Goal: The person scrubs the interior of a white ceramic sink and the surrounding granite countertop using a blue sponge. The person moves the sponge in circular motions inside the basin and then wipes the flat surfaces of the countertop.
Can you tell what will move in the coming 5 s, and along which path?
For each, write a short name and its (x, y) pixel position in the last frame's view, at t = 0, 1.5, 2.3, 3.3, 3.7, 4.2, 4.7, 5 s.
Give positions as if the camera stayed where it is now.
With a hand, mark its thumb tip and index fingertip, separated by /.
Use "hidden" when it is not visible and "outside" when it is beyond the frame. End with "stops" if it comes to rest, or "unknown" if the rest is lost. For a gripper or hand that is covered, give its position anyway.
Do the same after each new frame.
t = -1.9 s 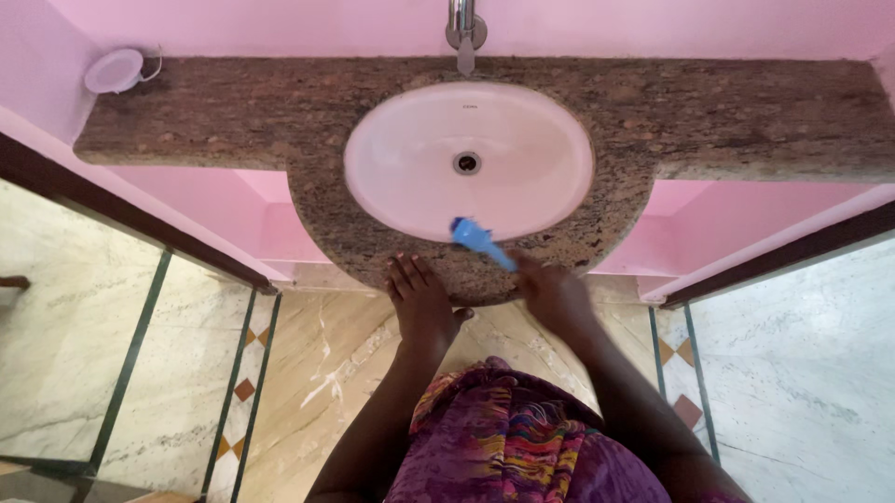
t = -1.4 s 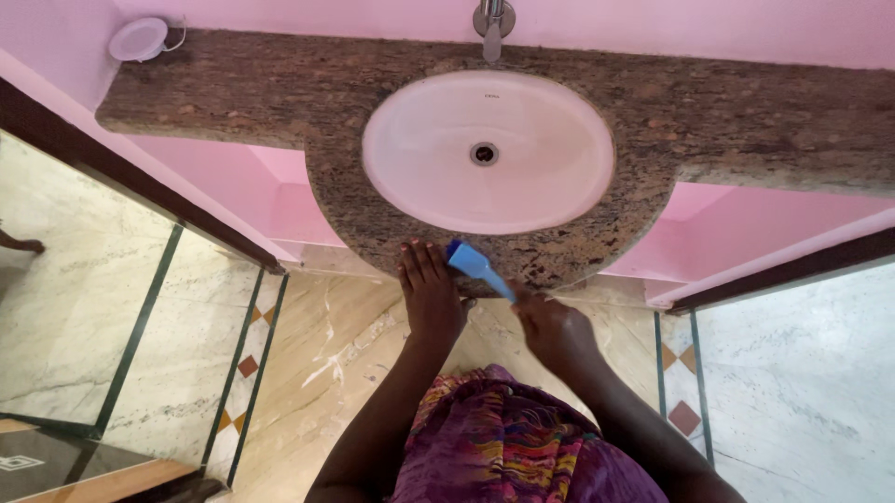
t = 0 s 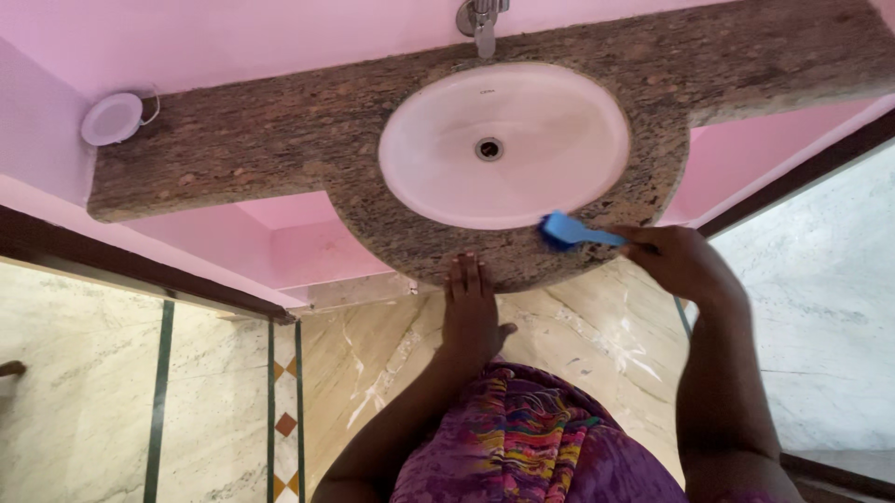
blue scrub brush: (569, 232) (408, 203) (618, 190) (595, 222) (644, 171) (653, 117) (616, 137) (597, 116)
left hand: (516, 328)/(479, 262) (509, 305)/(462, 268) (557, 301)/(497, 254) (549, 291)/(511, 253) (548, 290)/(510, 251) (546, 289)/(511, 252) (486, 276)/(428, 221) (478, 269)/(418, 205)
right hand: (612, 251)/(602, 230) (433, 201)/(415, 188) (653, 206)/(647, 202) (638, 268)/(634, 245) (672, 218)/(665, 197) (685, 153)/(679, 136) (658, 121)/(651, 123) (631, 126)/(621, 121)

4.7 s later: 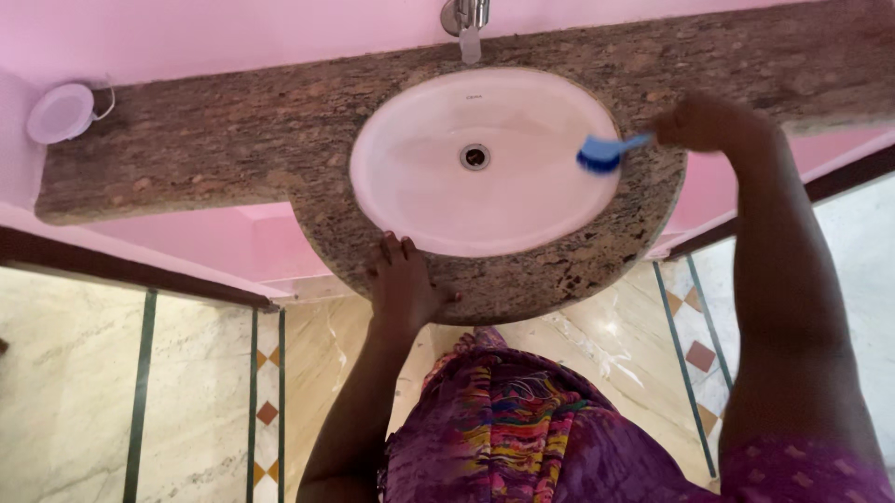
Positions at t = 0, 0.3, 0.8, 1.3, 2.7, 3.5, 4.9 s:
blue scrub brush: (604, 152) (584, 130) (556, 116) (531, 213) (544, 136) (562, 158) (549, 84)
left hand: (458, 296)/(401, 235) (450, 289)/(391, 218) (443, 285)/(390, 214) (442, 281)/(385, 216) (445, 293)/(398, 206) (449, 291)/(385, 227) (452, 291)/(398, 221)
right hand: (648, 138)/(641, 138) (619, 143)/(610, 136) (588, 120)/(586, 112) (580, 192)/(575, 189) (557, 141)/(559, 137) (582, 151)/(587, 152) (572, 125)/(563, 101)

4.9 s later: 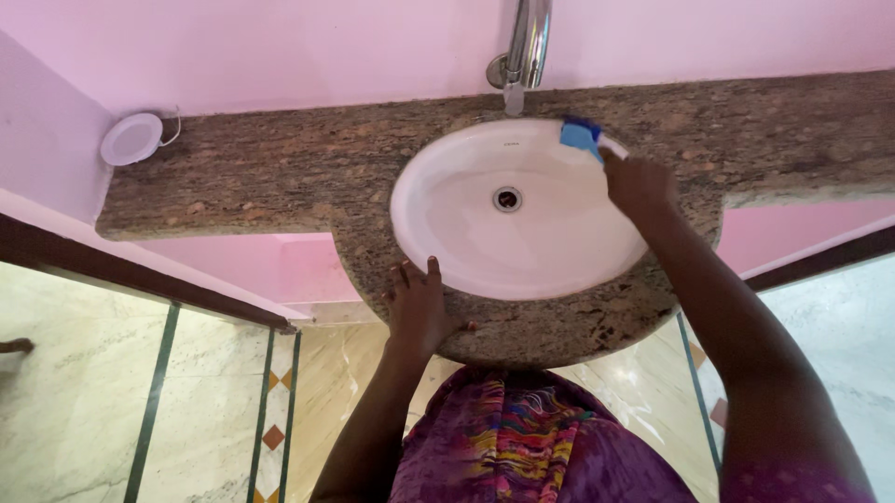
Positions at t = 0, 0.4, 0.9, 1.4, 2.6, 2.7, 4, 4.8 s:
blue scrub brush: (582, 136) (513, 175) (454, 257) (531, 179) (542, 289) (584, 276) (574, 317) (610, 320)
left hand: (477, 329)/(428, 256) (475, 327)/(426, 254) (472, 328)/(411, 249) (482, 334)/(429, 260) (529, 380)/(480, 302) (531, 375)/(479, 301) (525, 349)/(462, 309) (557, 341)/(526, 310)
right hand: (602, 175)/(594, 151) (532, 177)/(534, 175) (488, 257)/(476, 244) (545, 194)/(534, 181) (600, 336)/(590, 315) (638, 311)/(628, 291) (635, 341)/(616, 314) (675, 359)/(667, 332)

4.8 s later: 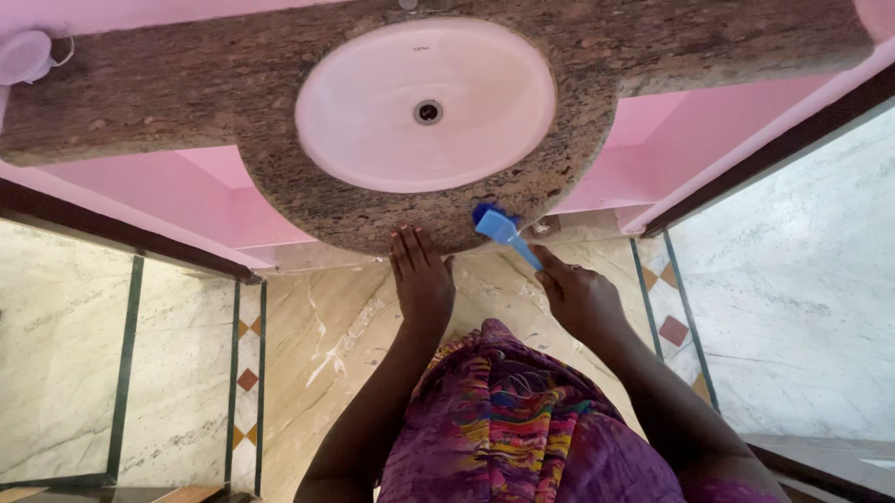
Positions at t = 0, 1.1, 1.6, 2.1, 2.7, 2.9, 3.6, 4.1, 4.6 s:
blue scrub brush: (501, 229) (591, 128) (555, 170) (546, 176) (474, 211) (367, 209) (352, 205) (304, 174) (289, 163)
left hand: (455, 256)/(416, 224) (489, 252)/(468, 240) (484, 284)/(456, 245) (436, 280)/(396, 233) (407, 258)/(358, 220) (388, 253)/(321, 205) (356, 259)/(298, 206) (334, 257)/(292, 203) (337, 244)/(283, 191)
right hand: (560, 260)/(556, 237) (641, 147)/(632, 133) (613, 188)/(603, 175) (598, 210)/(588, 197) (515, 219)/(496, 200) (421, 216)/(401, 199) (392, 209)/(369, 194) (338, 177)/(327, 164) (320, 163)/(315, 158)

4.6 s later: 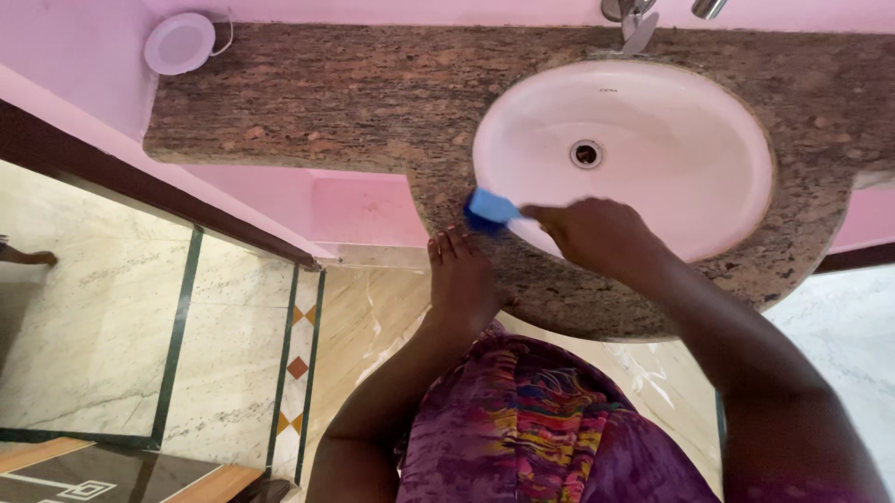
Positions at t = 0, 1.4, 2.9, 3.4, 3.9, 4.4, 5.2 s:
blue scrub brush: (492, 210) (489, 83) (600, 50) (715, 53) (777, 68) (852, 74) (864, 256)
left hand: (513, 299)/(459, 231) (495, 245)/(435, 164) (528, 169)/(473, 90) (531, 165)/(476, 93) (527, 161)/(476, 96) (532, 155)/(475, 96) (769, 388)/(768, 294)
right hand: (536, 219)/(519, 208) (534, 118)/(515, 95) (628, 102)/(619, 65) (730, 90)/(722, 61) (803, 87)/(791, 81) (883, 113)/(865, 93) outside/(894, 277)

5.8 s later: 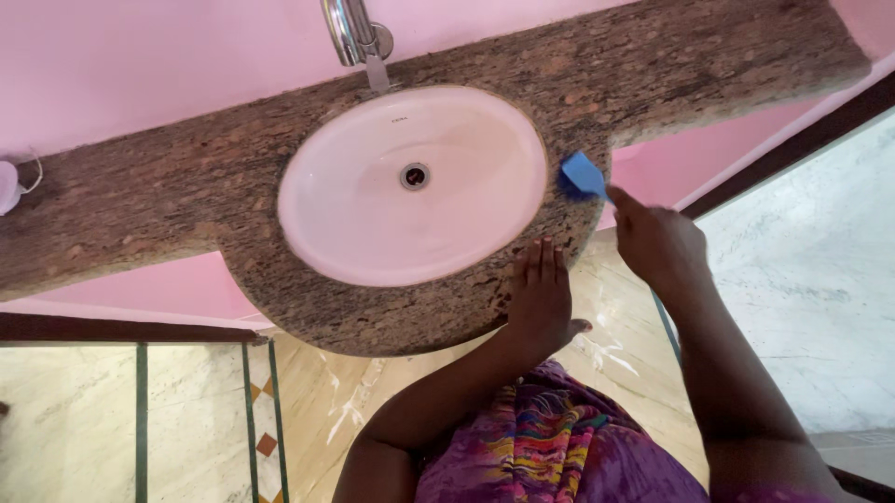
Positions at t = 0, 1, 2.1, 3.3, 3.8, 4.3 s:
blue scrub brush: (585, 176) (611, 126) (594, 135) (664, 41) (678, 127) (680, 136)
left hand: (590, 326)/(555, 245) (646, 225)/(591, 172) (642, 221)/(585, 166) (647, 164)/(610, 124) stops
right hand: (616, 207)/(607, 183) (670, 149)/(662, 141) (662, 165)/(648, 150) (712, 78)/(699, 70) (741, 164)/(727, 145) (736, 180)/(725, 152)

